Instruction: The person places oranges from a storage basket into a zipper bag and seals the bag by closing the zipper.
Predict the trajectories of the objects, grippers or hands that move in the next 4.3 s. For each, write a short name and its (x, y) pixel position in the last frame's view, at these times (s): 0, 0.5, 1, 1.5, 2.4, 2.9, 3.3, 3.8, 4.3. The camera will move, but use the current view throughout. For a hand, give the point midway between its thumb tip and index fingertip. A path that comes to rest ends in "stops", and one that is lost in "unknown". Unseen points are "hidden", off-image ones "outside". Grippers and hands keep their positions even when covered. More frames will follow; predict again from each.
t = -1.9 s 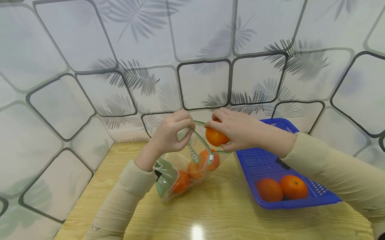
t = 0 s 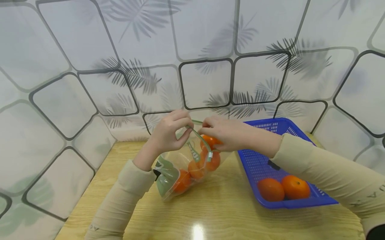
orange: (211, 141) (219, 144) stops
right hand: (207, 140) (210, 141) (215, 141) (225, 140) (244, 141) (251, 147) (255, 149) (263, 156) (269, 163)

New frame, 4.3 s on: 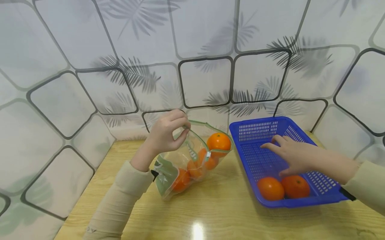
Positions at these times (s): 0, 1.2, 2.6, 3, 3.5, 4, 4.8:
orange: (295, 187) (295, 187) (289, 176) (280, 164) (268, 151) (254, 142) (235, 135)
right hand: (269, 162) (282, 179) (283, 178) (275, 167) (261, 153) (248, 144) (230, 137)

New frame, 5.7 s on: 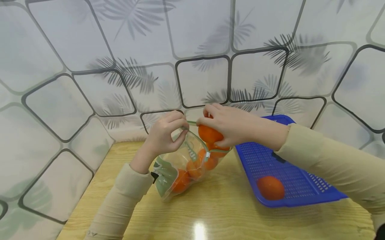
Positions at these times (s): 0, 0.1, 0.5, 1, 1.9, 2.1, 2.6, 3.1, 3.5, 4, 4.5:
orange: (211, 133) (209, 133) (206, 134) (202, 135) (181, 158) stops
right hand: (205, 137) (205, 136) (203, 136) (203, 135) (228, 134) (236, 136) (249, 139) (257, 144) (261, 150) (266, 161) (268, 172)

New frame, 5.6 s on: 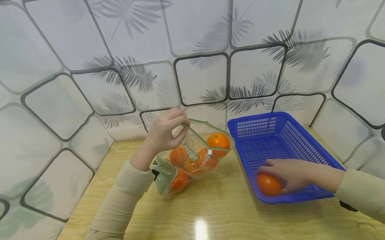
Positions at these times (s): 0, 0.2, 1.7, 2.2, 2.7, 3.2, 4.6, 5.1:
orange: (269, 185) (269, 185) (262, 160) (253, 148) (242, 142) (233, 134) (210, 132) (200, 137)
right hand: (267, 186) (266, 186) (260, 162) (252, 150) (241, 144) (232, 136) (208, 134) (205, 133)

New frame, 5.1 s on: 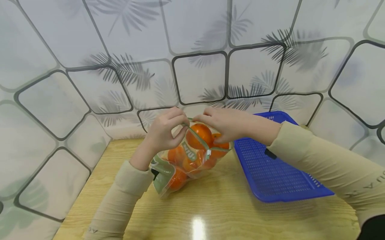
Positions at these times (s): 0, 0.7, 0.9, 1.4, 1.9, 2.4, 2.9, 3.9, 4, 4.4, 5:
clear zipper bag with green print: (187, 155) (187, 155) (187, 156) (188, 155) (189, 155) (188, 154) (188, 154) (186, 156) (186, 156) (185, 152) (185, 143)
orange: (220, 145) (220, 145) (220, 145) (220, 145) (216, 145) (211, 145) (209, 147) (202, 173) (202, 174) (207, 168) (213, 143)
orange: (199, 137) (173, 157) (173, 157) (173, 157) (175, 155) (171, 154) (169, 155) hidden hidden hidden hidden
left hand: (188, 126) (185, 127) (184, 127) (184, 127) (187, 124) (187, 120) (189, 120) (189, 114) (188, 114) (182, 111) (172, 104)
right hand: (204, 132) (205, 129) (205, 129) (206, 127) (206, 124) (202, 115) (198, 111) (190, 109) (190, 109) (196, 119) (222, 128)

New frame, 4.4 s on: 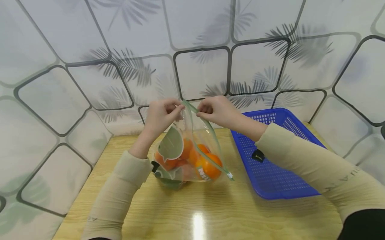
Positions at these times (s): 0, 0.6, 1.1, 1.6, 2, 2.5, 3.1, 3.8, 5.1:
clear zipper bag with green print: (186, 149) (187, 140) (185, 141) (186, 143) (192, 143) (199, 143) (202, 144) (202, 146) (205, 150)
orange: (209, 166) (216, 141) (215, 143) (215, 140) (220, 132) (223, 132) (226, 131) (223, 133) (223, 145)
left hand: (184, 108) (173, 101) (172, 103) (170, 104) (164, 107) (159, 112) (160, 119) (160, 122) (217, 105)
right hand: (198, 116) (224, 125) (225, 137) (227, 133) (232, 118) (233, 109) (235, 105) (237, 112) (234, 116)

